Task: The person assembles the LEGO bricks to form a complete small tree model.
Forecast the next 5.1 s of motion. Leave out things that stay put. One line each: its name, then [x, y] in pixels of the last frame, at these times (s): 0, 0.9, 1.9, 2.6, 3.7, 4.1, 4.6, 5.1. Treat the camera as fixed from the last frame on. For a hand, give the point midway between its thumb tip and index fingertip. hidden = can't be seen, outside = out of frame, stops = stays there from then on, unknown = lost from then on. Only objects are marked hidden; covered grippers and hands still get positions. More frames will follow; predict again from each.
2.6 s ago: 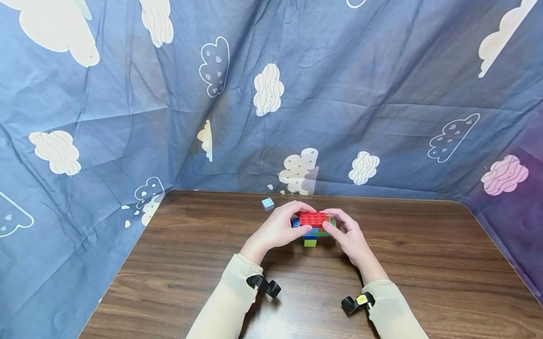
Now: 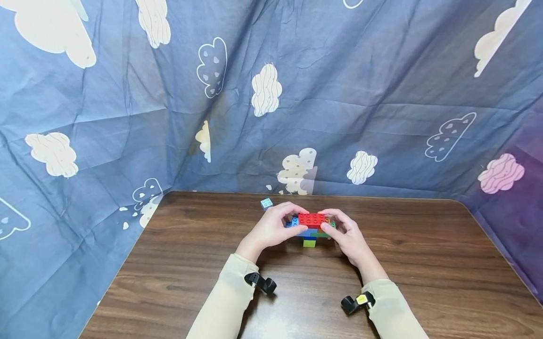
left hand: [316, 222] [314, 220] [279, 194] [274, 202] [277, 213] stops

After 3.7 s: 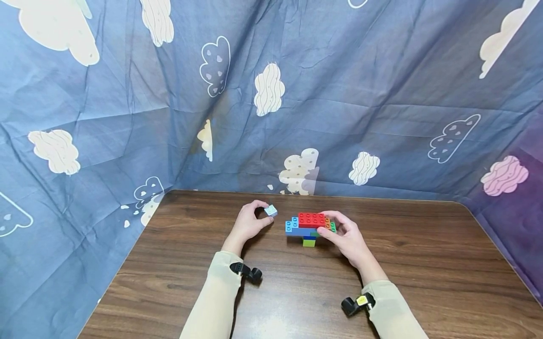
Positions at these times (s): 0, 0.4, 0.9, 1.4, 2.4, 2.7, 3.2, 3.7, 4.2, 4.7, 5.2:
small pale blue LEGO brick: [271, 211] [269, 213] [268, 214] [268, 213] [270, 208] [272, 204] [278, 201] [289, 202] [301, 205] [309, 211] [311, 215]
left hand: [278, 213] [277, 214] [278, 214] [278, 213] [279, 208] [281, 204] [288, 201] [298, 202] [310, 206] [319, 212] [322, 215]

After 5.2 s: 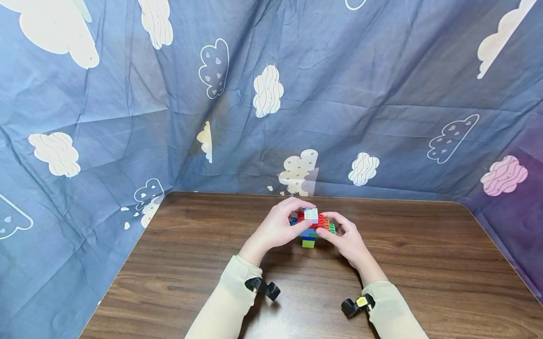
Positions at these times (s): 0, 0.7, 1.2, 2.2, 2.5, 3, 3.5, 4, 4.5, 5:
left hand: [322, 216] [321, 216] [318, 216] [319, 217] [318, 217] [319, 218] [319, 218] [318, 218] [305, 226] [301, 222]

